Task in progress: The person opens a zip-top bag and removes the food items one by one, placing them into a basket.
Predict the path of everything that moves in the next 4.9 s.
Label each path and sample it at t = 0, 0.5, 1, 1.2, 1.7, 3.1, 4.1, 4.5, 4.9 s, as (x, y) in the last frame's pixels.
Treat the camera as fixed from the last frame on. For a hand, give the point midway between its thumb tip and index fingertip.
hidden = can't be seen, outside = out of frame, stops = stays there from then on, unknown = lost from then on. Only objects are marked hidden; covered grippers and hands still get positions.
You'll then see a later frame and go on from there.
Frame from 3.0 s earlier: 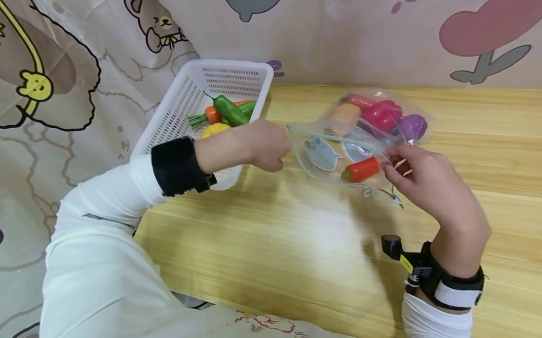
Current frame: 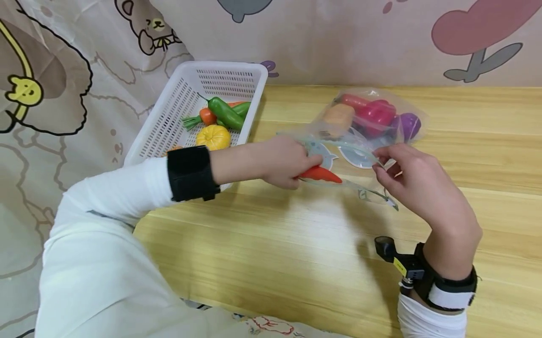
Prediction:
red chili pepper: (317, 174) (275, 155) (236, 136) (231, 132) (219, 141) (191, 143) stops
left hand: (310, 172) (263, 152) (230, 138) (222, 137) (219, 132) (347, 148) (354, 132) (352, 135) (353, 138)
right hand: (383, 165) (383, 165) (384, 165) (383, 165) (382, 165) (374, 165) (361, 165) stops

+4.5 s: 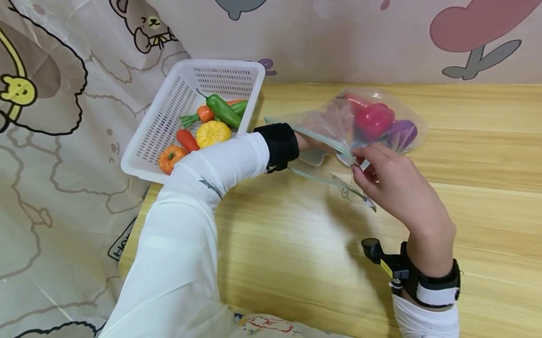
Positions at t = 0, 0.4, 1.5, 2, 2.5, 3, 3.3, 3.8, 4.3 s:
tan potato: (336, 118) (335, 122) (325, 158) (319, 158) (309, 158) (297, 162) (292, 164) (275, 163) (255, 156)
left hand: (349, 134) (351, 137) (338, 161) (330, 163) (322, 167) (309, 172) (303, 174) (285, 173) (264, 162)

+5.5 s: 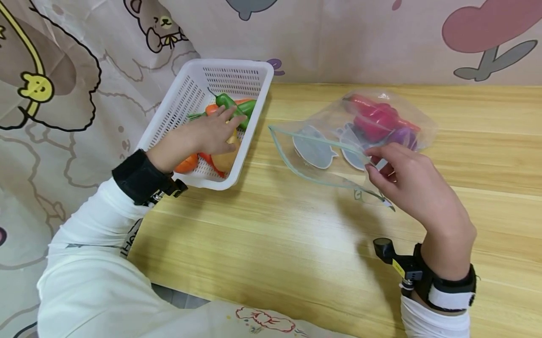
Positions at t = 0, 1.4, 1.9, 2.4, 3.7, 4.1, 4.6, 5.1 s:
purple onion: (404, 139) (404, 139) (404, 139) (404, 139) hidden hidden (365, 167) (349, 161)
left hand: (244, 130) (331, 170) (374, 156) (387, 112) unknown
right hand: (373, 165) (374, 164) (378, 161) (381, 159) stops

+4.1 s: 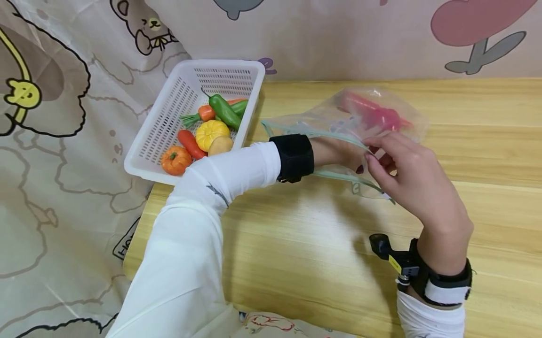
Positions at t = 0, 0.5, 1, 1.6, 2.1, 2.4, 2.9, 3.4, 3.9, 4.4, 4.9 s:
purple onion: hidden (356, 164) (340, 158) (318, 156) (292, 153) (279, 156) (246, 149) (229, 138) (228, 134) stops
left hand: (381, 158) (363, 163) (348, 161) (326, 161) (305, 160) (294, 164) (264, 155) (239, 141) (239, 131) (242, 120) (271, 112)

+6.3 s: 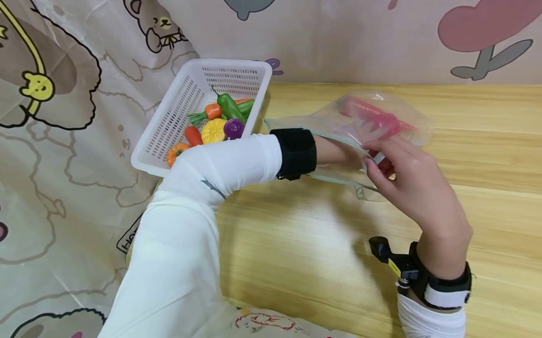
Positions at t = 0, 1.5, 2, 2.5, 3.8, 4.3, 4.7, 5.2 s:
red bell pepper: (383, 127) hidden hidden (357, 161) (306, 161) (286, 170) (258, 151) (230, 131)
right hand: (372, 159) (374, 157) (373, 157) (378, 153) (380, 152) (382, 151) (395, 147) (394, 148)

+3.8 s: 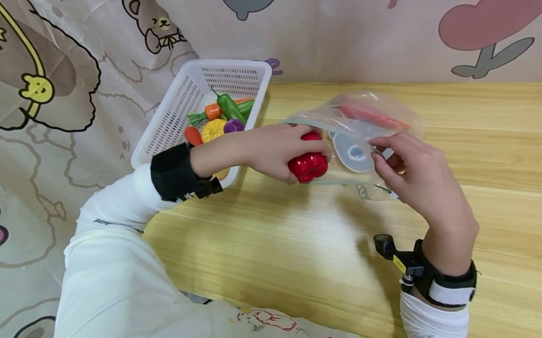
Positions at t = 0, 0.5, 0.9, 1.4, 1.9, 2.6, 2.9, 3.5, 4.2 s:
red bell pepper: (308, 161) (289, 171) (260, 152) (231, 131) (230, 134) (226, 141) stops
left hand: (317, 171) (297, 182) (270, 160) (239, 135) (236, 133) (249, 130) (288, 137) (341, 160) (376, 140)
right hand: (381, 151) (384, 150) (396, 146) (395, 147) (395, 149) (393, 149) (394, 150) (386, 150) (377, 154)

